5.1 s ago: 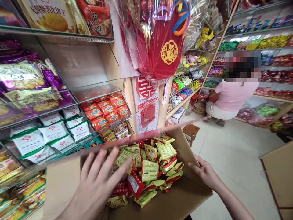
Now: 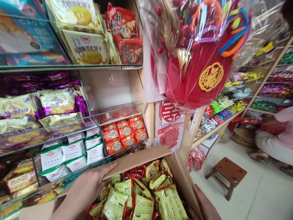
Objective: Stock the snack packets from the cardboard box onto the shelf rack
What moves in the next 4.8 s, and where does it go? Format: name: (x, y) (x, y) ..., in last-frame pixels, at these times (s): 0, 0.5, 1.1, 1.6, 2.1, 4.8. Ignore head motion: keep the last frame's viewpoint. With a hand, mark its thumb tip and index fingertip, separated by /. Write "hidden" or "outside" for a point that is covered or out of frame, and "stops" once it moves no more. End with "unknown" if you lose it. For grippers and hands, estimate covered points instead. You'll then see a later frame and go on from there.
open cardboard box: (133, 193) (137, 186) (143, 177) stops
yellow and red snack packet: hidden hidden (156, 153) (135, 157) (124, 160) (96, 101)

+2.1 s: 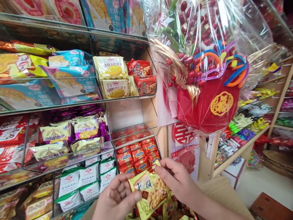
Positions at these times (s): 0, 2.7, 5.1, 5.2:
yellow and red snack packet: (150, 191) (117, 125) (124, 128) (124, 128)
left hand: (139, 183)/(132, 175) (109, 194)/(111, 196) unknown
right hand: (156, 167)/(160, 175) (121, 124)/(121, 124) outside outside

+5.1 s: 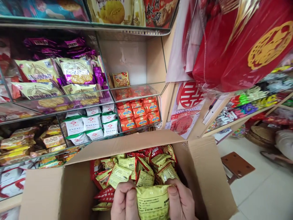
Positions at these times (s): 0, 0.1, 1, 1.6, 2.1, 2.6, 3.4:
yellow and red snack packet: (153, 203) (154, 204) (147, 161) (119, 77) (122, 82) stops
right hand: (169, 188)/(166, 197) (173, 189)/(162, 196) (161, 168)/(157, 156) (123, 80)/(118, 70) (121, 85)/(120, 74) (122, 84)/(125, 69) (151, 186)/(148, 189)

